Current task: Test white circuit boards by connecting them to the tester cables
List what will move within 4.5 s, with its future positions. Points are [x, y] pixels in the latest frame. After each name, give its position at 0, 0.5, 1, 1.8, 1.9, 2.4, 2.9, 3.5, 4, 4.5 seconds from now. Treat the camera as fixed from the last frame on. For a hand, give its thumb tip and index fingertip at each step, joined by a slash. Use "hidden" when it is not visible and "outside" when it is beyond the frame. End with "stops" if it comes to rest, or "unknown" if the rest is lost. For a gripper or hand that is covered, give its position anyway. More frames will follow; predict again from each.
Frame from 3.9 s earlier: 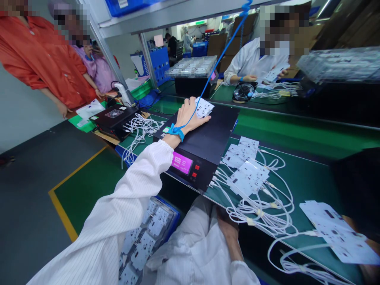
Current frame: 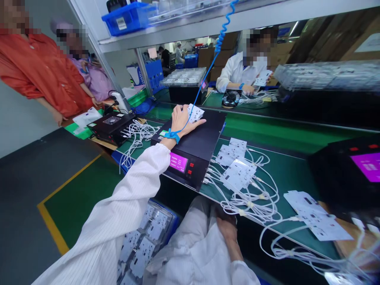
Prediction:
white circuit board: [239, 174] [239, 174] [239, 174] [239, 174] [235, 174] [242, 169] [267, 165] [269, 171] [251, 193] [242, 228]
white tester cable: [241, 212] [241, 212] [241, 212] hidden hidden hidden hidden hidden hidden [264, 238]
left hand: [204, 122]/[189, 108] [206, 119]/[200, 112] [223, 155]/[222, 148] [225, 153]/[222, 149] [227, 154]/[222, 149] [227, 154]/[221, 150] [223, 153]/[222, 152] [258, 193]/[248, 176] [248, 180]/[247, 189] [241, 223]/[240, 225]

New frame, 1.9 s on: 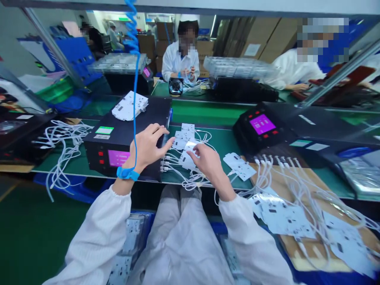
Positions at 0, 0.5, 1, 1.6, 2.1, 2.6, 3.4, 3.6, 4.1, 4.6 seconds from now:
white circuit board: [189, 155] [194, 149] [208, 140] [209, 144] [201, 166] [200, 197] [186, 223] [197, 219] [203, 215] [213, 206]
white tester cable: hidden hidden hidden hidden hidden [217, 196] [174, 194] [177, 192] [173, 193] [171, 188]
left hand: [174, 138]/[170, 135] [174, 138]/[169, 136] [171, 138]/[170, 138] [202, 164]/[195, 153] [194, 156]/[196, 164] [193, 196]/[194, 198] [185, 224]/[184, 229] [200, 213]/[196, 222] [210, 213]/[198, 219] [204, 210]/[204, 206]
right hand: [188, 152]/[193, 152] [193, 145]/[194, 148] [196, 149]/[198, 146] [200, 159]/[200, 148] [193, 184]/[190, 170] [203, 225]/[195, 221] [205, 226]/[206, 202] [197, 252]/[218, 201] [210, 224]/[217, 203] [230, 212]/[224, 201]

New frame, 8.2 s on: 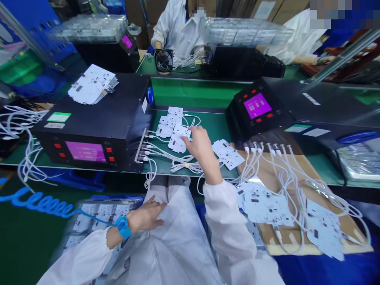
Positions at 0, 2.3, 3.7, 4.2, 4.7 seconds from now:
white circuit board: [179, 139] hidden hidden hidden [205, 168]
white tester cable: [186, 165] hidden [177, 175] [178, 184] [180, 206]
left hand: [162, 223]/[168, 207] [167, 217]/[169, 207] [176, 170]/[177, 173] [193, 179]/[193, 185] [197, 159]/[195, 180]

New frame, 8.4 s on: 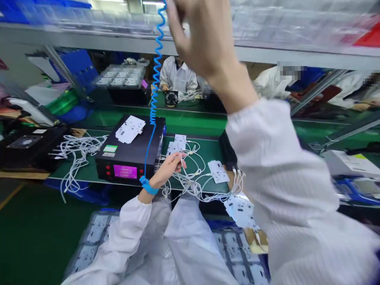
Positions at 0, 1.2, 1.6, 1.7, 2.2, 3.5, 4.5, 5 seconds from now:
white circuit board: [174, 148] [174, 148] [174, 151] [174, 148] [190, 153] [203, 138] [208, 128] [198, 125]
white tester cable: [190, 182] [168, 199] hidden hidden hidden hidden hidden hidden
left hand: [184, 154]/[186, 157] [190, 226]/[189, 221] [189, 203]/[190, 199] [188, 188]/[188, 181] [181, 148]/[184, 151] [184, 154]/[183, 148] [185, 134]/[185, 136] [180, 132]/[182, 134]
right hand: outside/[180, 36] [176, 147]/[176, 143] [173, 147]/[175, 146] [175, 145]/[178, 145] [189, 158]/[189, 153] [205, 136]/[208, 129] [207, 128]/[207, 124] [199, 129]/[195, 128]

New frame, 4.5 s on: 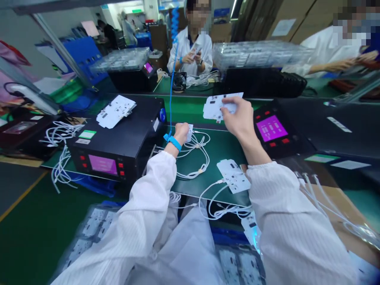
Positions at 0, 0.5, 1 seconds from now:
white circuit board: [221, 107] [207, 106] [189, 116]
white circuit board: [188, 132] [190, 124] hidden
right hand: [219, 106]/[220, 101] [208, 110]/[203, 109] [187, 115]/[190, 117]

